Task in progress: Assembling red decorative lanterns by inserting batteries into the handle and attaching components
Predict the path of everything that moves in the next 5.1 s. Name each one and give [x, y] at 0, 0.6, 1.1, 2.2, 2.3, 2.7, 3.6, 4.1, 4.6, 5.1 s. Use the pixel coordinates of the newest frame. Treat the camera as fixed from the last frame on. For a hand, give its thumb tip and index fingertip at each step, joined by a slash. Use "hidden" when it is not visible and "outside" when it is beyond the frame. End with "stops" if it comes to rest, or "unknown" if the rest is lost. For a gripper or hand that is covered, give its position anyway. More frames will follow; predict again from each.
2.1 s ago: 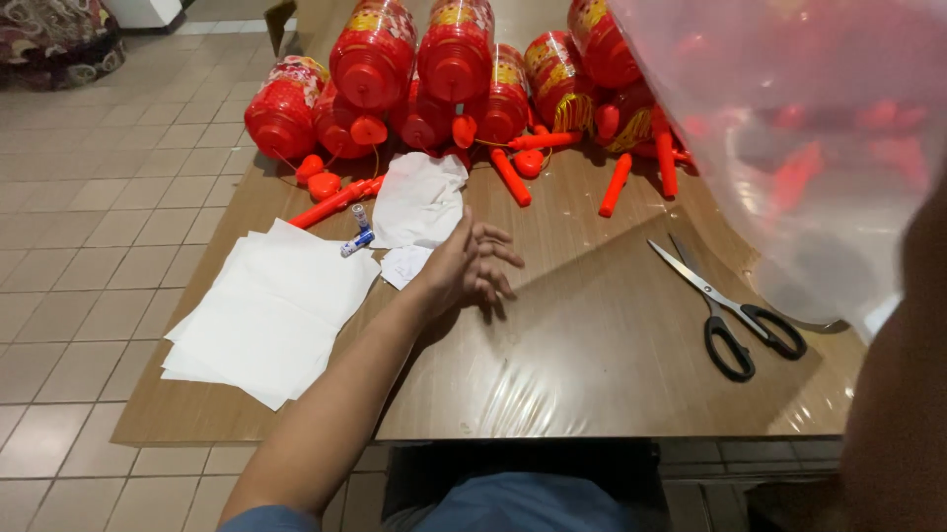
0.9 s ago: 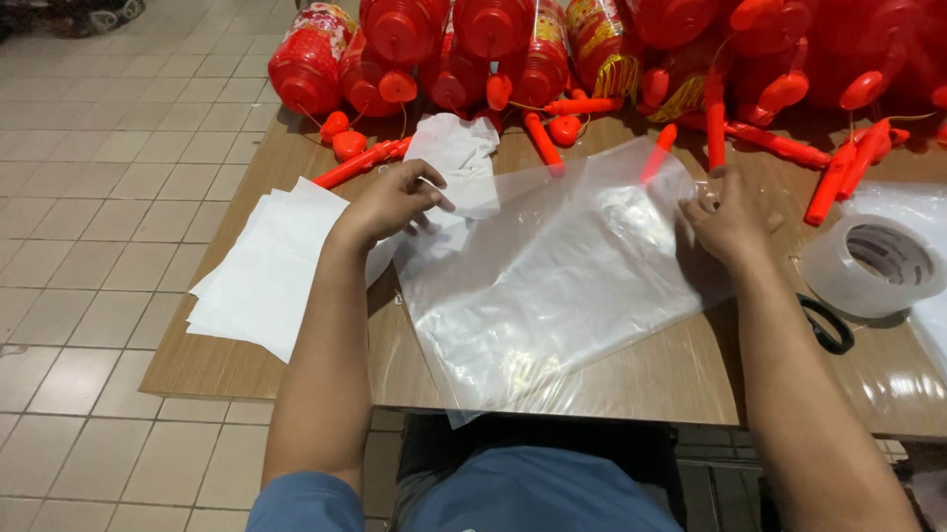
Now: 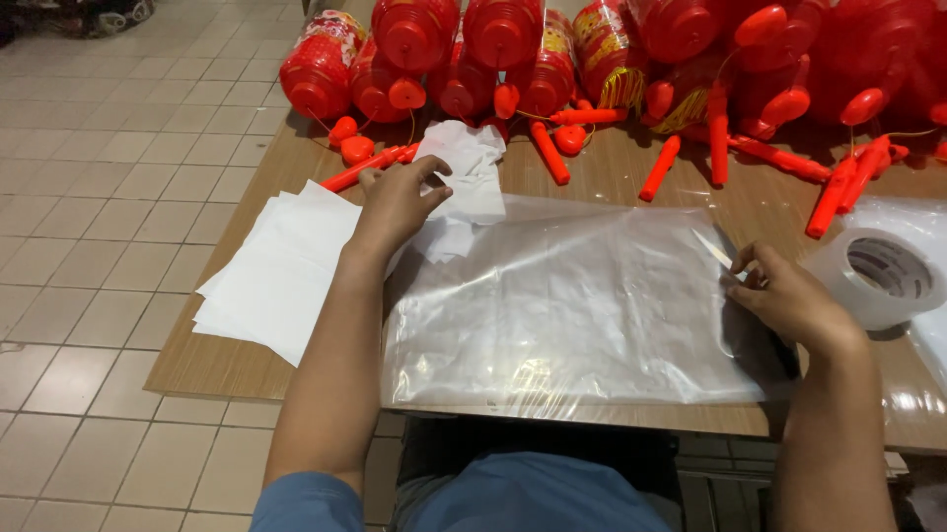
clear plastic bag: [570, 303] [574, 307] [590, 311] stops
red lantern with floral print: [775, 24] [775, 24] [774, 3] hidden hidden [601, 97] [647, 160] [669, 160] stops
red lantern handle tube: [718, 136] [718, 136] [718, 136] hidden hidden [576, 300] [554, 228] [575, 241] [574, 255] [562, 265]
left hand: [450, 186]/[447, 177] [467, 160]/[472, 152] [576, 281]/[584, 277] [558, 230]/[562, 216] [560, 230]/[563, 211] [594, 303]/[606, 279] [565, 246]/[559, 226] [578, 257]/[561, 244] [595, 271]/[584, 244] [584, 252]/[584, 255]
right hand: [723, 282]/[736, 279] [618, 340]/[619, 285] [794, 3]/[805, 9] unknown

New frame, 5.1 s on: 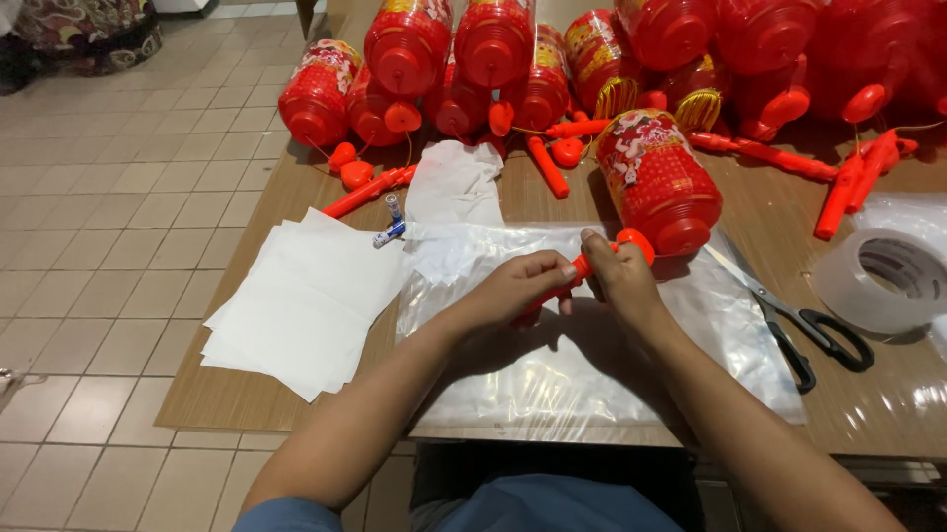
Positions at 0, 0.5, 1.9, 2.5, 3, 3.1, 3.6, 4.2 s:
red lantern handle tube: [556, 285] [539, 292] [528, 290] [531, 284] [553, 267] [553, 266] [527, 286] [519, 265]
left hand: [574, 274]/[575, 276] [569, 267]/[575, 276] [563, 269]/[572, 278] [548, 251]/[559, 273] [568, 283]/[558, 268] [570, 285]/[557, 267] [557, 264]/[562, 276] [540, 232]/[544, 228]
right hand: [583, 232]/[591, 285] [578, 236]/[590, 287] [569, 240]/[573, 261] [582, 261]/[565, 244] [578, 243]/[572, 242] [577, 244]/[575, 246] [583, 258]/[579, 240] [583, 272]/[580, 281]

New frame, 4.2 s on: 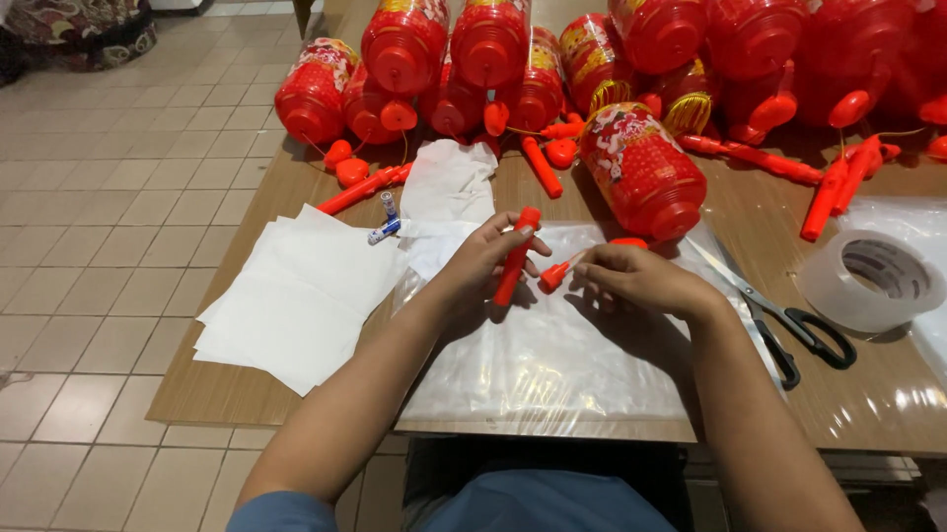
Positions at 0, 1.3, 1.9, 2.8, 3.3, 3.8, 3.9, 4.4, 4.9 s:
red lantern handle tube: [513, 263] [574, 239] [547, 267] [551, 262] [548, 262] [550, 261] [550, 261] [553, 252] [497, 232]
blue and white battery: [383, 231] [390, 220] [518, 226] hidden hidden hidden hidden hidden hidden
blue and white battery: [388, 204] [388, 204] [388, 204] [389, 200] [510, 204] [530, 224] [533, 226] [546, 225] [515, 188]
left hand: [534, 230]/[538, 227] [391, 229]/[381, 219] [521, 227]/[511, 212] [405, 211]/[389, 194] [510, 209]/[489, 178] [535, 234]/[526, 206] [537, 235]/[531, 202] [555, 254]/[552, 230] [511, 203]/[515, 197]
right hand: [576, 270]/[573, 279] [555, 262]/[552, 250] [541, 297]/[532, 281] [543, 295]/[533, 277] [537, 295]/[529, 279] [537, 296]/[529, 279] [537, 296]/[530, 278] [542, 288]/[536, 256] [554, 297]/[552, 268]

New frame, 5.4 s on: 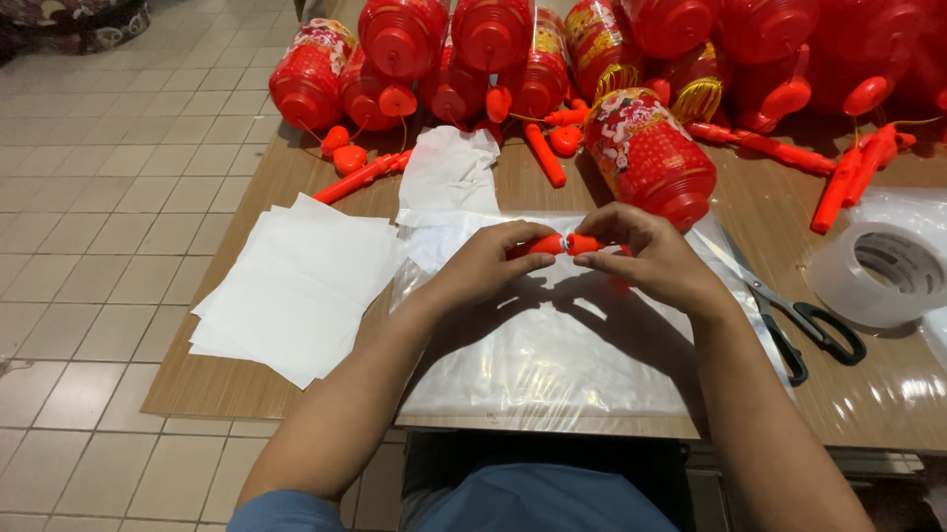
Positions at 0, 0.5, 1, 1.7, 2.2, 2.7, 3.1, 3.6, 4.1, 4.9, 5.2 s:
red lantern handle tube: [533, 247] [534, 256] [538, 262] [546, 260] [548, 258] [547, 255] [547, 257] [550, 256] [556, 267] stops
left hand: [555, 259]/[559, 234] [552, 271]/[556, 247] [554, 275]/[560, 254] [558, 272]/[563, 249] [562, 271]/[563, 246] [556, 268]/[556, 244] [557, 271]/[556, 246] [564, 272]/[558, 250] [565, 282]/[563, 259] [557, 278]/[569, 230] [557, 272]/[568, 234]
right hand: [581, 261]/[578, 228] [575, 272]/[567, 241] [570, 277]/[565, 250] [570, 255]/[562, 260] [575, 255]/[568, 273] [574, 263]/[563, 255] [571, 277]/[563, 246] [570, 272]/[559, 253] [573, 269]/[564, 273] [570, 279]/[559, 259] [568, 269]/[558, 263]

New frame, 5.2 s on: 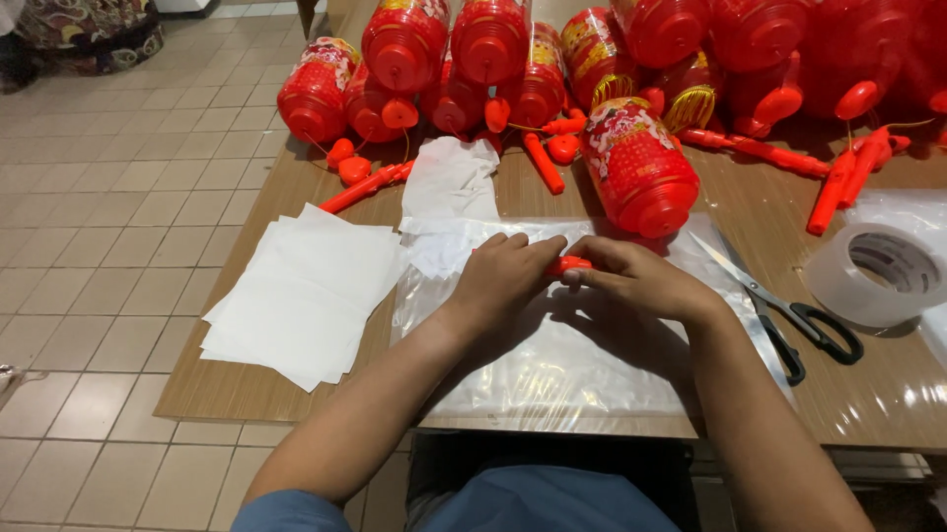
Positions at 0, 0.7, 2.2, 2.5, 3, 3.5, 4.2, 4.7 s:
left hand: [554, 276]/[564, 239] [545, 268]/[539, 269] [546, 274]/[548, 265] [544, 274]/[541, 269] [545, 274]/[536, 272] [546, 275]/[538, 273] [546, 285]/[548, 264] [544, 283]/[547, 263]

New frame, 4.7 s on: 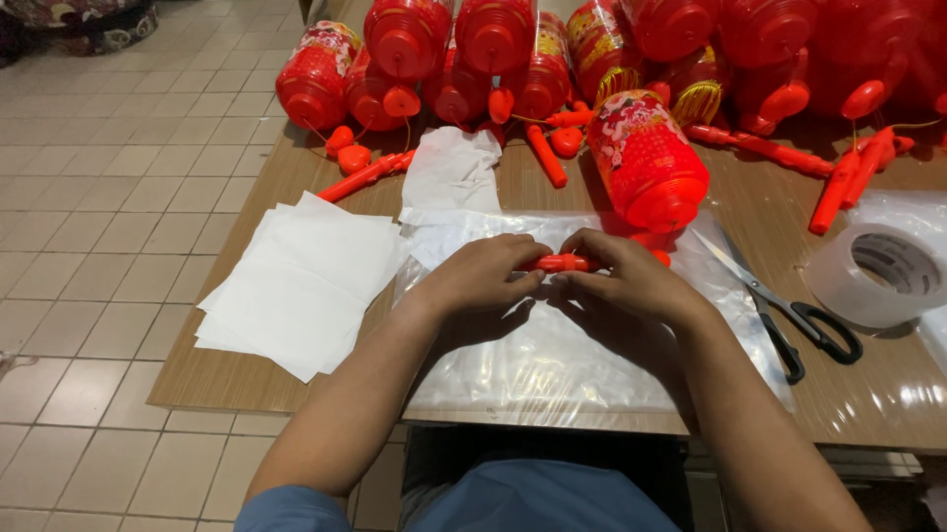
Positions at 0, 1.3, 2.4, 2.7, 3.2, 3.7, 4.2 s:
red lantern with floral print: [648, 158] [648, 158] [648, 158] [648, 158] [648, 158] [651, 154] [646, 114]
right hand: [566, 281]/[560, 256] [563, 284]/[560, 259] [561, 283]/[560, 260] [562, 285]/[560, 260] [657, 182]/[712, 152] [629, 195]/[712, 153] [777, 171]/[728, 125]

